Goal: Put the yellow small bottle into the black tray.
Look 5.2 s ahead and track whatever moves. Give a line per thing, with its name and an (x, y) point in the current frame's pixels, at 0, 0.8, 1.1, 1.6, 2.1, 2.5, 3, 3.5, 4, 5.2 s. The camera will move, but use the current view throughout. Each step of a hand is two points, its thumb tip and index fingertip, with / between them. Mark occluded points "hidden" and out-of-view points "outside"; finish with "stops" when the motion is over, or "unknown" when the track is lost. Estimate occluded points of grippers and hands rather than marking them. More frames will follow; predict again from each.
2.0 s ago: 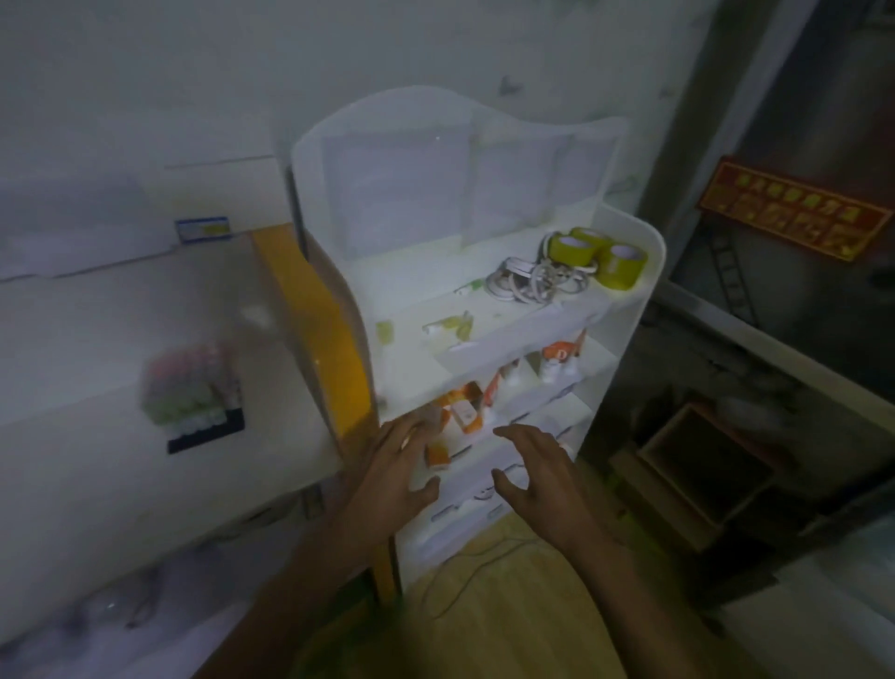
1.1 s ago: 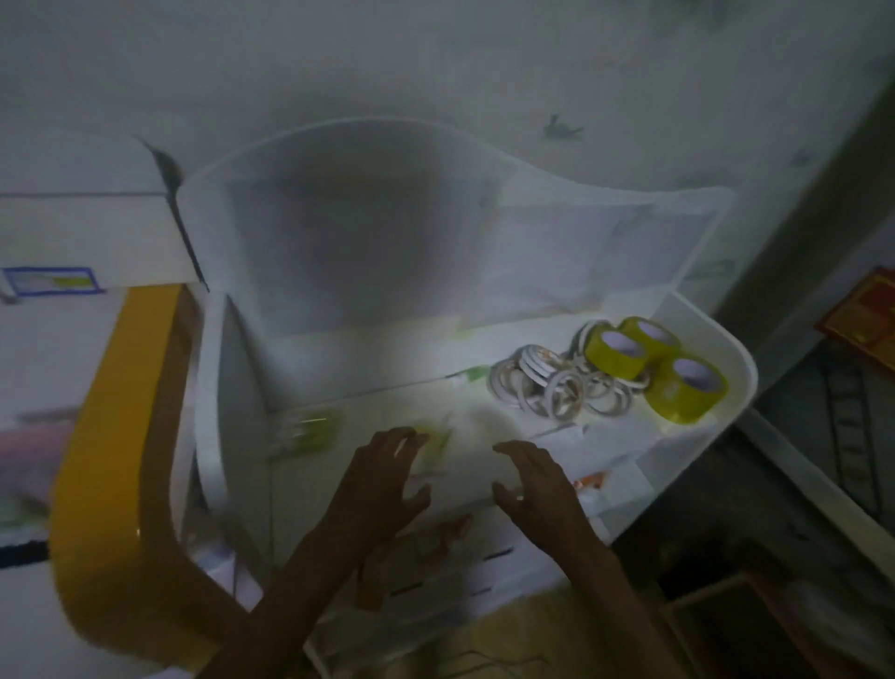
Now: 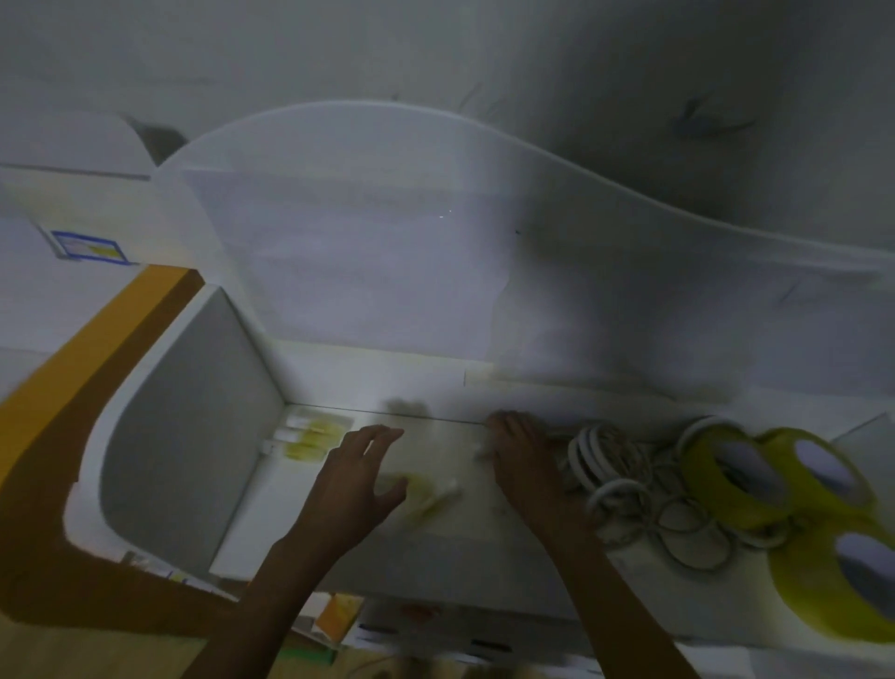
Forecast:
small green bottle with white cap: hidden (499, 466) (508, 475) (457, 453) (262, 553) outside outside outside (61, 443) (9, 447)
small yellow bottle with white cap: (406, 486) (406, 486) (401, 471) (340, 464) (99, 667) outside outside outside outside outside
left hand: (405, 485)/(400, 432) (392, 503)/(413, 466) (384, 484)/(401, 461) (332, 472)/(338, 449) (48, 659)/(42, 595) outside outside outside outside outside
right hand: (503, 462)/(494, 439) (493, 475)/(497, 457) (502, 485)/(512, 464) (464, 463)/(471, 417) (263, 555)/(239, 517) outside outside outside (56, 450)/(63, 427) (11, 467)/outside

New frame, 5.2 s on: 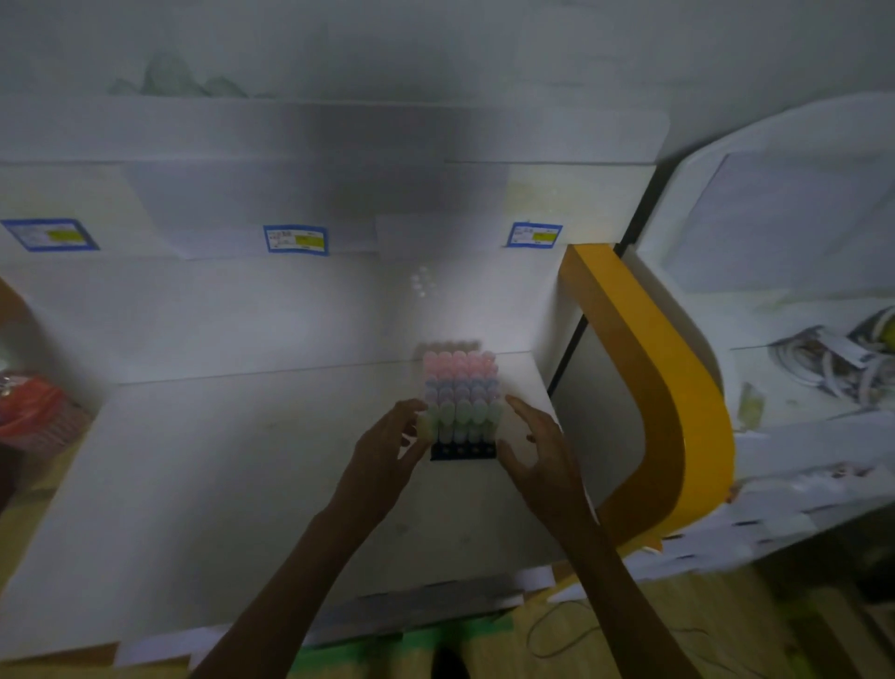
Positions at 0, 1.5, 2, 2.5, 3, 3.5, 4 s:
left hand: (429, 435)/(429, 410) (453, 491)/(455, 439) (663, 650)/(649, 585) (806, 589)/(798, 560) (794, 461)/(756, 417) (722, 419)/(689, 388) (651, 425)/(651, 406)
right hand: (502, 439)/(506, 402) (532, 515)/(542, 469) (721, 638)/(727, 576) outside (833, 461)/(823, 429) (771, 422)/(746, 406) (764, 401)/(742, 400)

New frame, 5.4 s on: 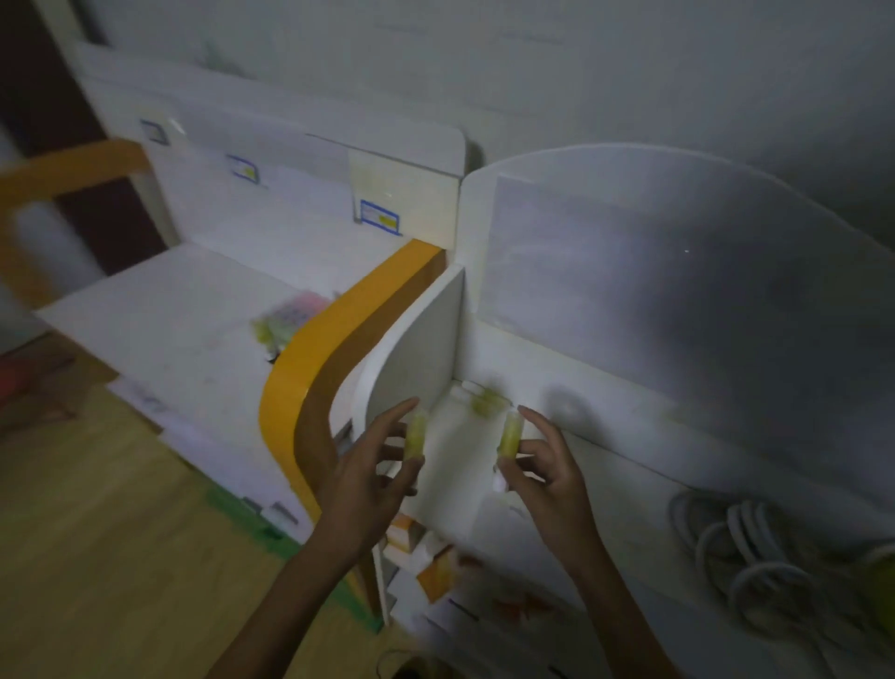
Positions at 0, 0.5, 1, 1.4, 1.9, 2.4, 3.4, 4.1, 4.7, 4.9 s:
small yellow bottle with white cap: (508, 447) (323, 490) (111, 442) (183, 382) (262, 335) (269, 346) (275, 351) (265, 346) (281, 351) (282, 350)
small yellow bottle with white cap: (414, 441) (213, 510) outside (63, 360) (206, 301) (250, 325) (266, 341) stops
left hand: (422, 459)/(415, 404) (224, 520)/(200, 467) (9, 460)/outside (82, 374)/(71, 337) (216, 310)/(218, 289) (254, 328)/(264, 311) (263, 341)/(272, 329) (222, 360)/(245, 320) (215, 353)/(238, 314) (215, 352)/(239, 313)
right hand: (500, 462)/(518, 412) (309, 511)/(311, 453) (108, 456)/(111, 408) (176, 397)/(195, 358) (262, 342)/(271, 320) (269, 354)/(284, 330) (270, 359)/(293, 339) (266, 352)/(270, 340) (275, 356)/(295, 348) (274, 359)/(288, 352)

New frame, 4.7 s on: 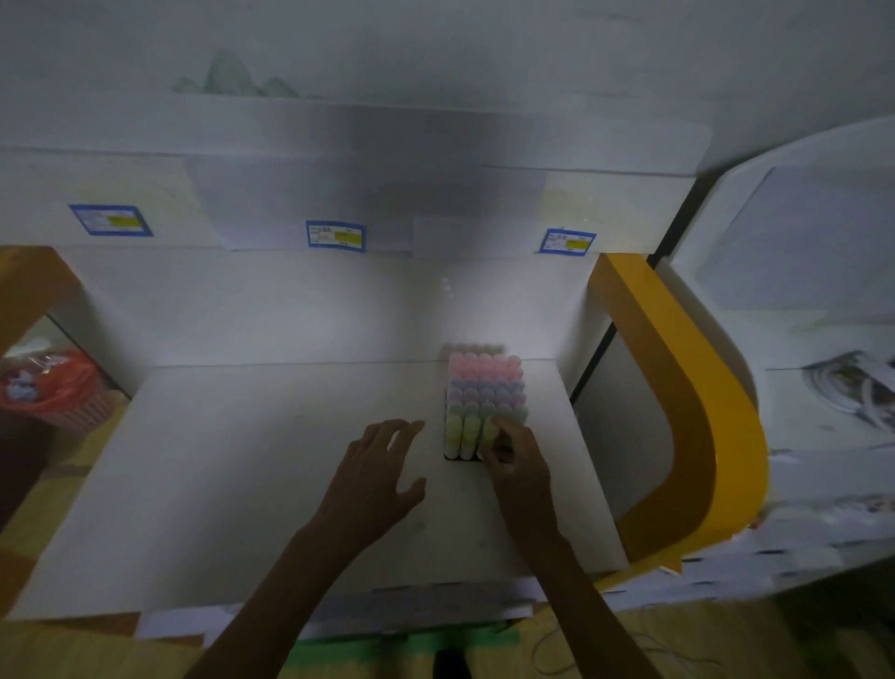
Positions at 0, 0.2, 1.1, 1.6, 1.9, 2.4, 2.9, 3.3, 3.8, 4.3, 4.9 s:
small yellow bottle with white cap: (668, 387) (668, 387) (668, 387) (668, 387) (668, 387) (668, 387) (668, 387) (673, 391) (679, 395) (709, 393) (724, 396)
small yellow bottle with white cap: (659, 375) (659, 375) (659, 375) (659, 375) (659, 375) (659, 375) (659, 375) (659, 375) (659, 375) (661, 383) (718, 382)
left hand: (422, 485)/(418, 423) (422, 483)/(419, 421) (472, 512)/(465, 458) (685, 639)/(669, 576) outside/(828, 632) (887, 549)/(835, 486) (769, 426)/(741, 385) (716, 400)/(677, 379) (698, 408)/(673, 410) (709, 408)/(711, 373) (721, 412)/(726, 369)
right hand: (486, 446)/(494, 425) (485, 450)/(490, 434) (522, 498)/(538, 444) outside/(771, 611) outside (894, 561)/outside (776, 424)/(769, 393) (749, 398)/(737, 372) (752, 397)/(724, 376) (699, 393)/(675, 379) (730, 373)/(736, 374)

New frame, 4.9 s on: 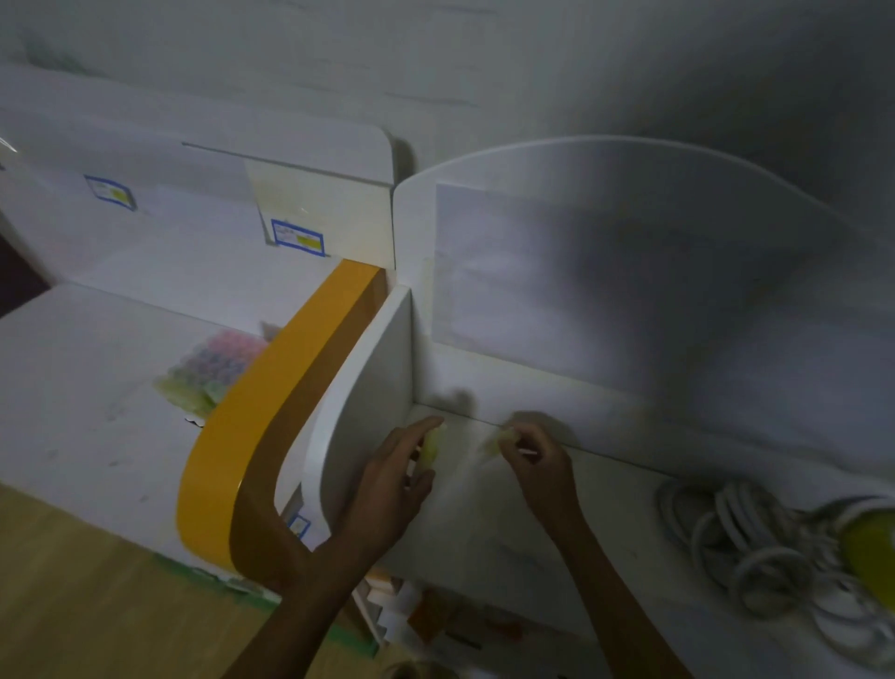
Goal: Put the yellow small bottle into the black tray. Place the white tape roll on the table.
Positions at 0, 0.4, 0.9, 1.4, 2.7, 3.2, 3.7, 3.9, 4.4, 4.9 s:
small yellow bottle with white cap: (427, 451) (416, 479) (260, 633) outside (173, 395) (201, 410) (206, 415) (217, 417) stops
small yellow bottle with white cap: (496, 445) (493, 484) (374, 575) (53, 659) (204, 425) (196, 432) (202, 427) (207, 423) (208, 415) (202, 415)
left hand: (434, 471)/(437, 422) (424, 500)/(422, 443) (272, 663)/(241, 594) outside (167, 396)/(168, 374) (187, 406)/(194, 401) (191, 403)/(200, 396) (200, 415)/(207, 389) (146, 424)/(159, 360) (136, 426)/(153, 367)
right hand: (507, 438)/(505, 440) (507, 456)/(503, 445) (363, 588)/(360, 541) (44, 669)/(20, 631) (208, 428)/(222, 404) (213, 439)/(219, 413) (220, 432)/(232, 409) (219, 428)/(238, 407) (224, 423)/(240, 408) (219, 423)/(227, 413)

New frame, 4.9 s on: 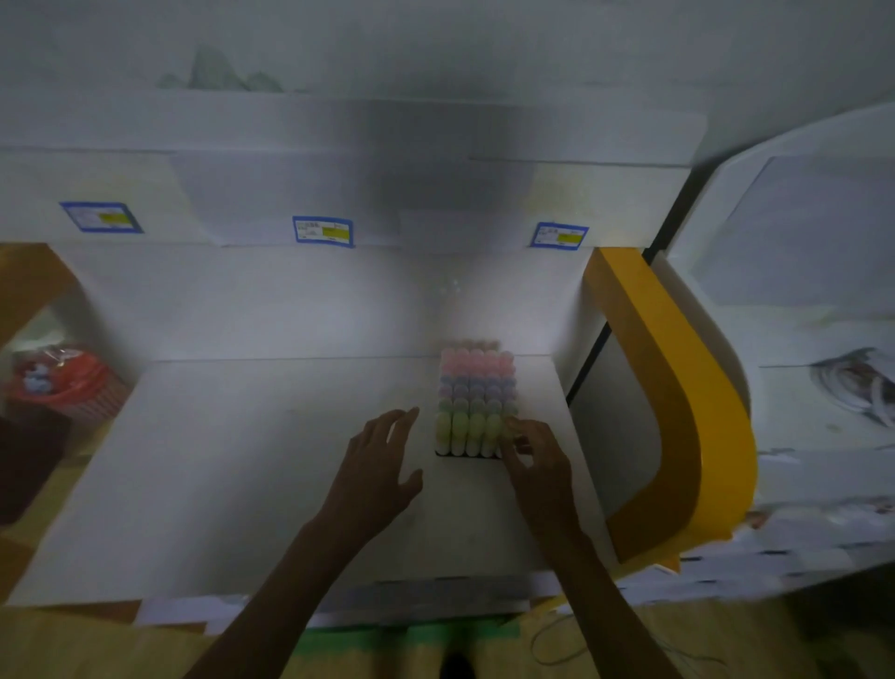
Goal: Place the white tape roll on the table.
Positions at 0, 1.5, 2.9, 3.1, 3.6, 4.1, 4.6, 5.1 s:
small yellow bottle with white cap: (508, 434) (566, 480) hidden hidden hidden hidden hidden hidden
left hand: (421, 473)/(412, 409) outside/(791, 637) outside outside/(894, 390) outside outside outside outside
right hand: (503, 440)/(506, 428) outside/(890, 649) outside outside outside outside outside outside

